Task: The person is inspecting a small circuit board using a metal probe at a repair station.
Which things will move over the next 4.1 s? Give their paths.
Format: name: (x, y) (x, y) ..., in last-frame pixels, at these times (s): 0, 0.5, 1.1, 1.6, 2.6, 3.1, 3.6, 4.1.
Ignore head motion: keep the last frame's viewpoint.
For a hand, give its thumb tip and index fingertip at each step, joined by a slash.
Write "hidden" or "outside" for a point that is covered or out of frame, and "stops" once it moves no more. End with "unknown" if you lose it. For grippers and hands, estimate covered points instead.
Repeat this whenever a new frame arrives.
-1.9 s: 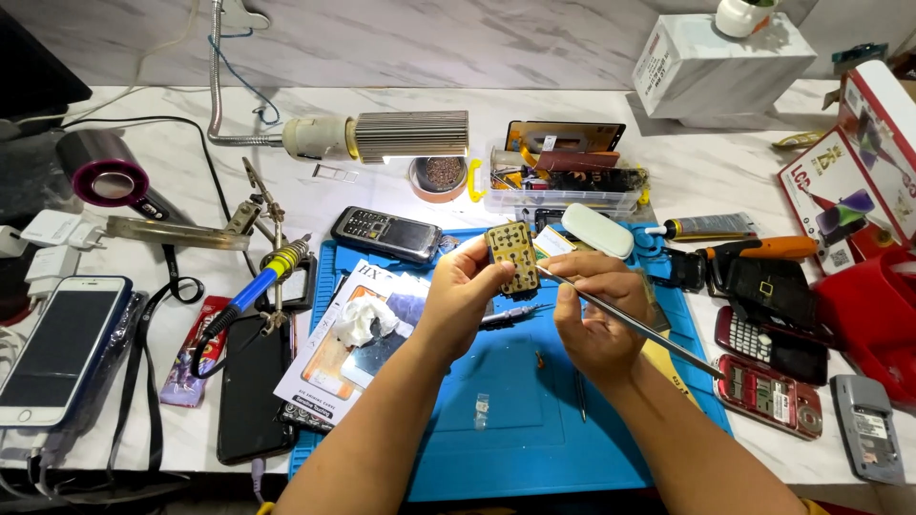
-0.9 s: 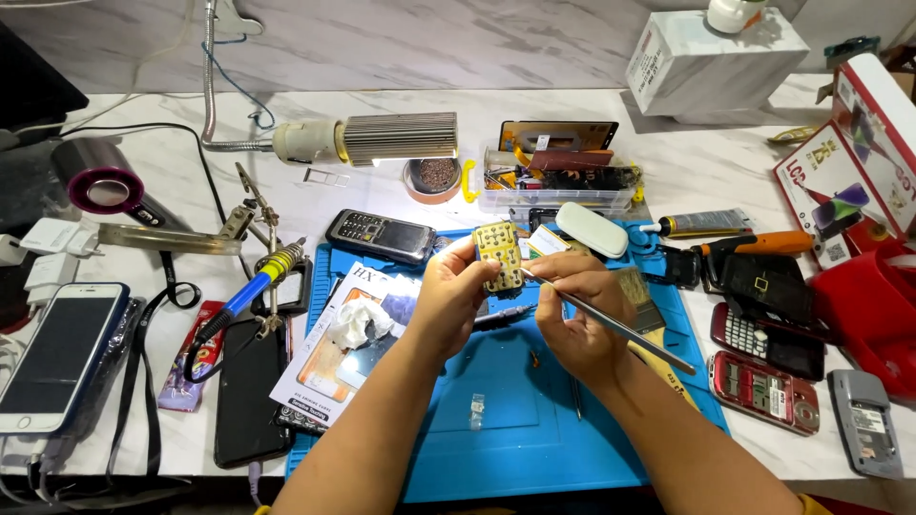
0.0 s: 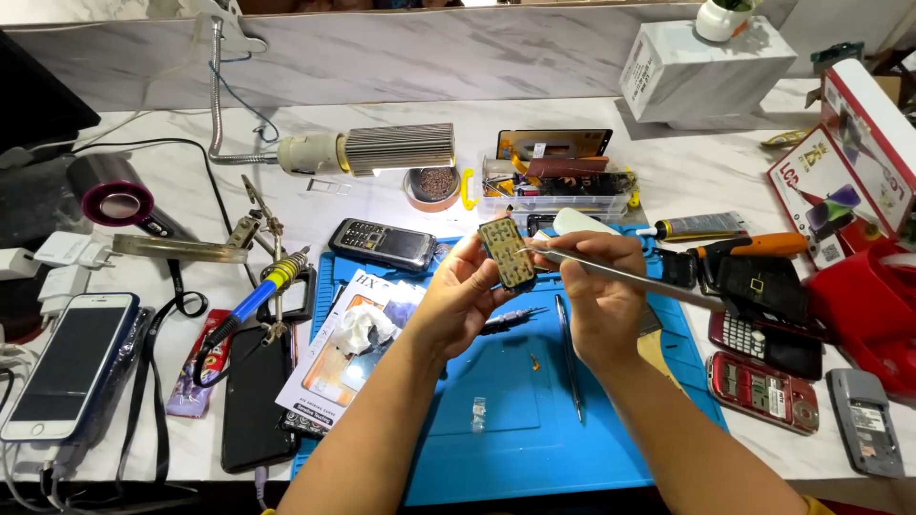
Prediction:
long metal tweezers: (624, 278) (550, 341) (576, 331) (582, 307) (592, 299) (584, 290) (594, 289) (596, 288)
left hand: (493, 260)/(508, 218) (504, 267)/(496, 210) (520, 285)/(502, 213) (527, 296)/(504, 220) (542, 299)/(510, 216) (530, 295)/(508, 215) (538, 300)/(510, 218) (537, 300)/(504, 217)
right hand: (568, 260)/(582, 248) (512, 288)/(495, 290) (523, 283)/(522, 276) (536, 267)/(538, 265) (546, 259)/(545, 257) (535, 260)/(547, 248) (532, 268)/(544, 252) (530, 267)/(545, 253)

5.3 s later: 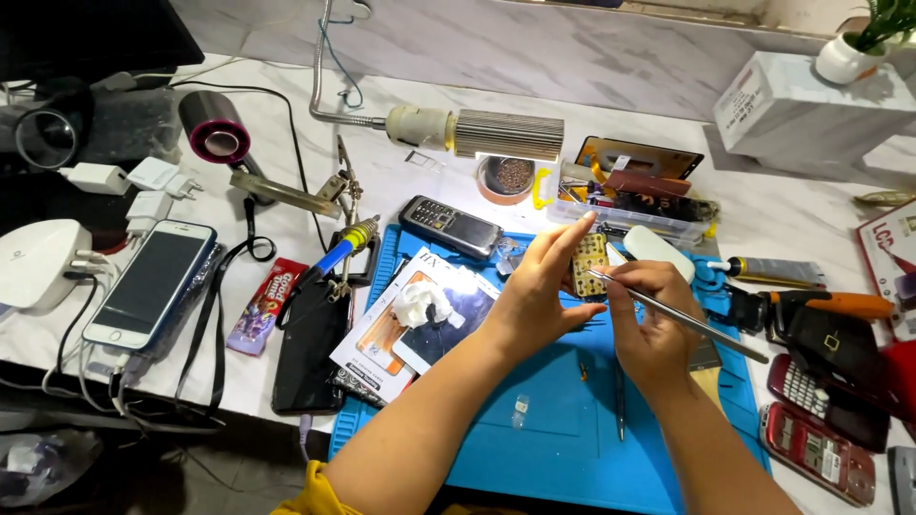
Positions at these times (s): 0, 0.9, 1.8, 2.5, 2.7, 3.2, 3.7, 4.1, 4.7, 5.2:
left hand: (601, 308)/(589, 214) (607, 311)/(598, 217) (599, 309)/(591, 215) (606, 304)/(601, 215) (608, 307)/(600, 213) (611, 310)/(597, 223) (604, 311)/(589, 231) (607, 311)/(589, 234) (614, 316)/(598, 242) (612, 315)/(597, 245)

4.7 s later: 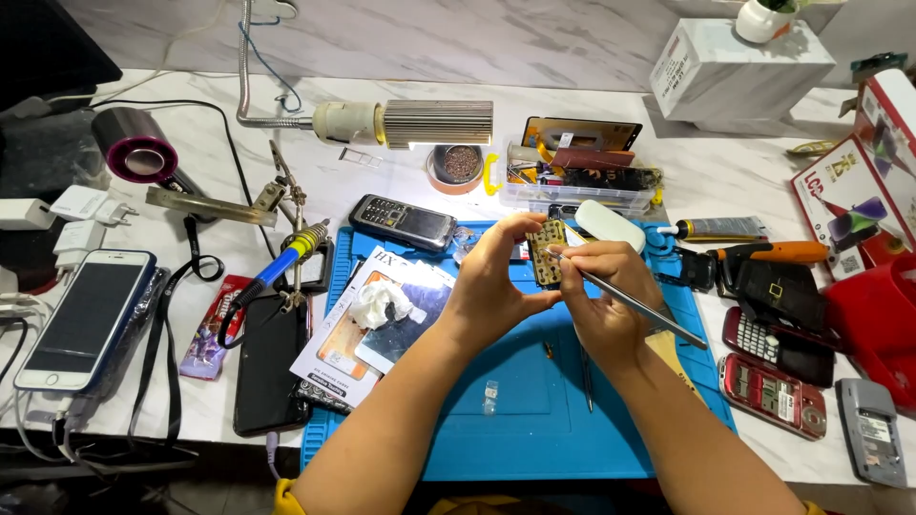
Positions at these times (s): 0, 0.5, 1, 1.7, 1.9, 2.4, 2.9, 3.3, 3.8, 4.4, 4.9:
long metal tweezers: (627, 298) (623, 300) (629, 302) (629, 304) (626, 307) (647, 306) (643, 305) (641, 308) (636, 305) (626, 308) (643, 271)
left hand: (566, 294)/(540, 223) (565, 294)/(540, 226) (564, 292)/(536, 224) (558, 294)/(532, 225) (559, 294)/(533, 227) (563, 288)/(543, 226) (562, 290)/(535, 228) (565, 286)/(534, 230) (562, 288)/(537, 233) (560, 295)/(547, 233) (563, 290)/(544, 203)
right hand: (559, 256)/(570, 267) (555, 258)/(564, 267) (555, 262)/(564, 275) (553, 268)/(563, 280) (550, 270)/(564, 281) (573, 259)/(584, 275) (570, 256)/(579, 274) (572, 258)/(577, 275) (566, 257)/(575, 271) (550, 269)/(571, 273) (602, 235)/(594, 236)

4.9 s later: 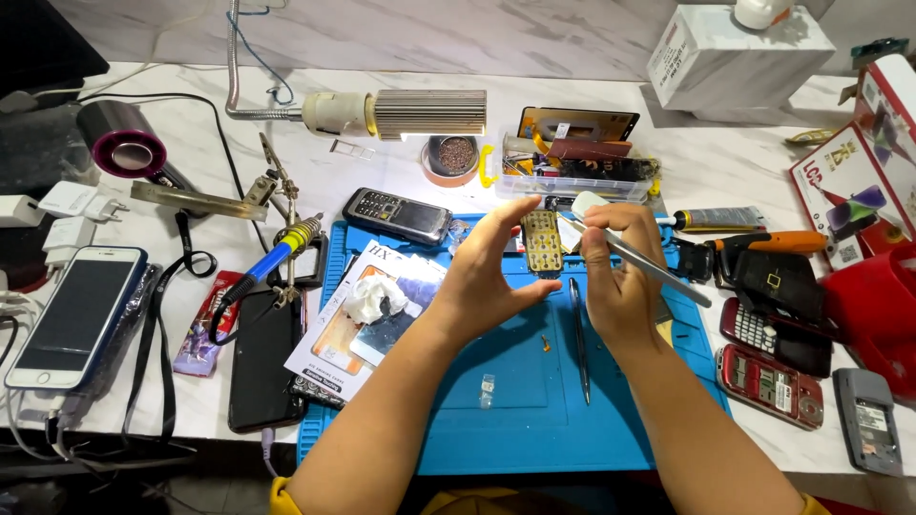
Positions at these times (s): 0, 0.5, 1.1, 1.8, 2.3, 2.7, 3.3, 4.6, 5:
small gold keypad circuit board: (541, 242) (549, 253) (547, 243) (539, 251) (538, 252) (536, 253) (543, 255) (531, 252) (523, 233)
long metal tweezers: (638, 262) (610, 256) (617, 265) (612, 278) (610, 283) (606, 288) (611, 290) (609, 299) (612, 290)
left hand: (558, 282)/(538, 194) (561, 291)/(564, 215) (538, 281)/(558, 206) (523, 242)/(533, 217) (529, 243)/(523, 213) (544, 252)/(531, 218) (554, 263)/(543, 216) (552, 263)/(533, 210) (515, 222)/(515, 207)
right hand: (596, 226)/(589, 227) (574, 226)/(571, 219) (567, 227)/(574, 213) (564, 234)/(561, 226) (558, 238)/(558, 230) (553, 241)/(554, 233) (555, 244)/(559, 233) (563, 241)/(558, 239) (576, 238)/(605, 240)

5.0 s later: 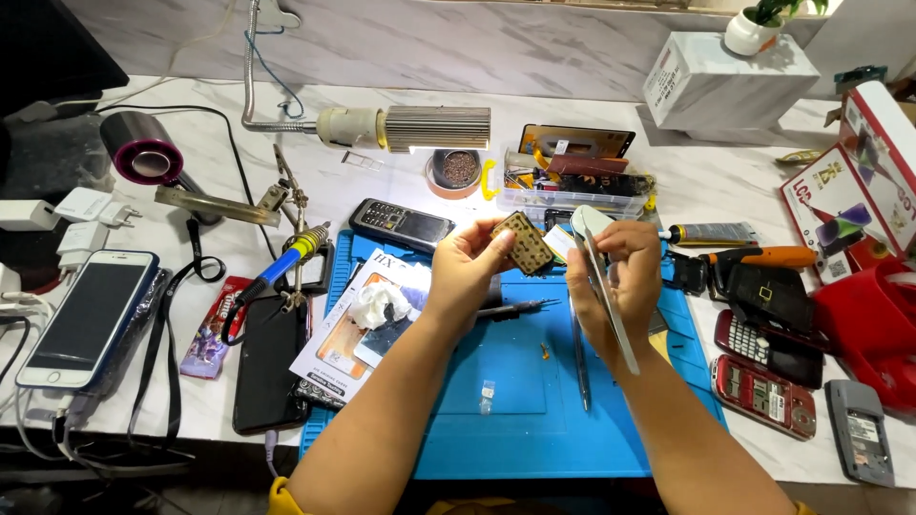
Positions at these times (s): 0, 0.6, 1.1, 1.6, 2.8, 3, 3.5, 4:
small gold keypad circuit board: (524, 243) (525, 230) (517, 222) (497, 218) (507, 228) (501, 224) (494, 226) (498, 233)
long metal tweezers: (608, 298) (604, 292) (601, 288) (571, 311) (592, 311) (589, 310) (593, 298) (613, 278)
left hand: (516, 232)/(516, 218) (509, 237)/(509, 214) (502, 230)/(499, 208) (483, 218)/(477, 206) (495, 224)/(496, 212) (492, 223)/(487, 211) (497, 222)/(481, 213) (506, 226)/(494, 214)
right hand: (574, 247)/(602, 249) (561, 251)/(569, 242) (569, 254)/(577, 243) (536, 272)/(540, 274) (549, 266)/(551, 269) (547, 265)/(554, 265) (542, 257)/(547, 254) (568, 252)/(569, 257)

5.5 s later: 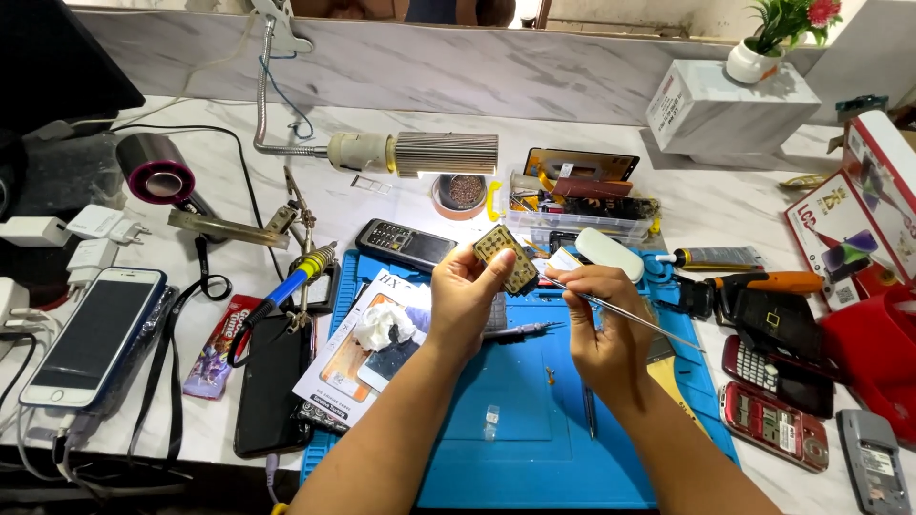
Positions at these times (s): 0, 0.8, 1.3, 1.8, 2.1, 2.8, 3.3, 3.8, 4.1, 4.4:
left hand: (514, 250)/(509, 236) (470, 239)/(504, 243) (473, 239)/(507, 244) (490, 242)/(508, 250) (491, 243)/(507, 248) (487, 240)/(509, 249) (483, 239)/(501, 246) (484, 237)/(504, 247) stops

